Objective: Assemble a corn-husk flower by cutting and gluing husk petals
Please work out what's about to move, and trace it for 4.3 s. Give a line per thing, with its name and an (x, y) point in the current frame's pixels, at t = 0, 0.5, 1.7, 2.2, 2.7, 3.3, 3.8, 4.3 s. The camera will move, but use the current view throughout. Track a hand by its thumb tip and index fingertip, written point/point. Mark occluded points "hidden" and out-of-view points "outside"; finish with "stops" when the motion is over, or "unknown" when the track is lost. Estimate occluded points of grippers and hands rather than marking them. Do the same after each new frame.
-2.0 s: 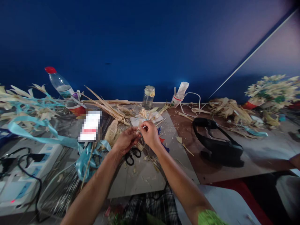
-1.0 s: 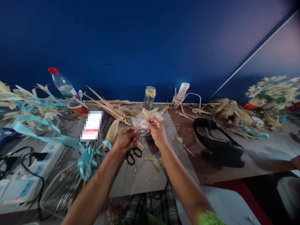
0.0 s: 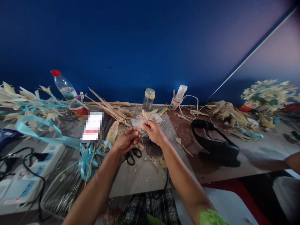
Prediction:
right hand: (143, 126)/(142, 128) (143, 128)/(143, 131) (142, 125)/(143, 129) (141, 127)/(142, 132) (143, 127)/(144, 133) (141, 129)/(142, 134) (141, 131)/(140, 131) (142, 129)/(142, 131)

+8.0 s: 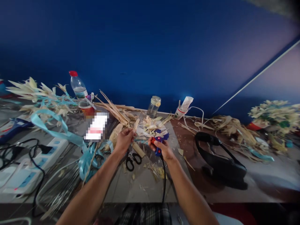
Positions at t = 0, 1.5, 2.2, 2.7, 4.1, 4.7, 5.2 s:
right hand: (155, 142)/(151, 140) (150, 145)/(149, 146) stops

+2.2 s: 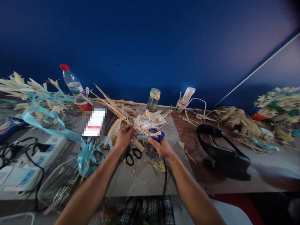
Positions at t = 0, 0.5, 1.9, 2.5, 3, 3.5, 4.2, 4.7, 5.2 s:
corn-husk petal: (137, 121) (136, 121) (135, 120) (136, 121) (136, 120) (137, 120) (137, 119) (140, 122) (144, 121)
blue hot glue gun: (157, 135) (157, 135) (157, 134) (156, 135) (155, 134) (161, 131) (163, 144) (167, 141) (167, 141)
right hand: (149, 139)/(147, 139) (149, 139)/(147, 138) (150, 138)/(149, 140) (148, 138)/(147, 140) (149, 139)/(147, 139) (156, 134)/(158, 134) (164, 151)/(168, 147) (145, 128)/(143, 126) (142, 128)/(143, 128)

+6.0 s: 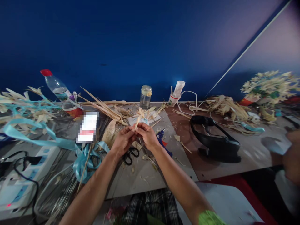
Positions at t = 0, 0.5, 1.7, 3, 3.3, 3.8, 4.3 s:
right hand: (135, 129)/(135, 126) (136, 129)/(137, 129) (141, 125)/(141, 125) (136, 128)/(138, 129) (138, 129)/(138, 121) (145, 121)/(142, 123) (148, 122)/(145, 120)

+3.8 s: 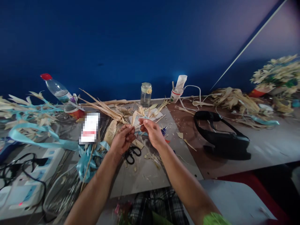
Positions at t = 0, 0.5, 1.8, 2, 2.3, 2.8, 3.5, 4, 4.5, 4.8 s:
left hand: (132, 127)/(130, 129) (135, 128)/(132, 130) (136, 128)/(133, 130) (136, 128)/(133, 131) (135, 128)/(132, 130) (134, 127)/(132, 130) (135, 129)/(133, 130) (137, 129)/(133, 130) stops
right hand: (145, 121)/(141, 122) (148, 121)/(145, 119) (138, 127)/(139, 126) (142, 123)/(142, 123) (152, 117)/(152, 116) (146, 121)/(145, 119) (145, 121)/(145, 120) (138, 128)/(137, 129) (141, 126)/(141, 128) (139, 129)/(138, 127)

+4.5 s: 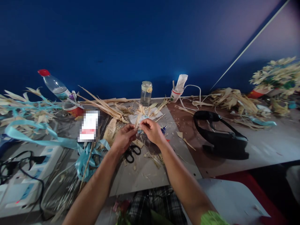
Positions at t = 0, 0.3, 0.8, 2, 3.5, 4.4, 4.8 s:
left hand: (139, 129)/(135, 129) (138, 130)/(136, 129) (135, 124)/(135, 130) (135, 126)/(136, 127) stops

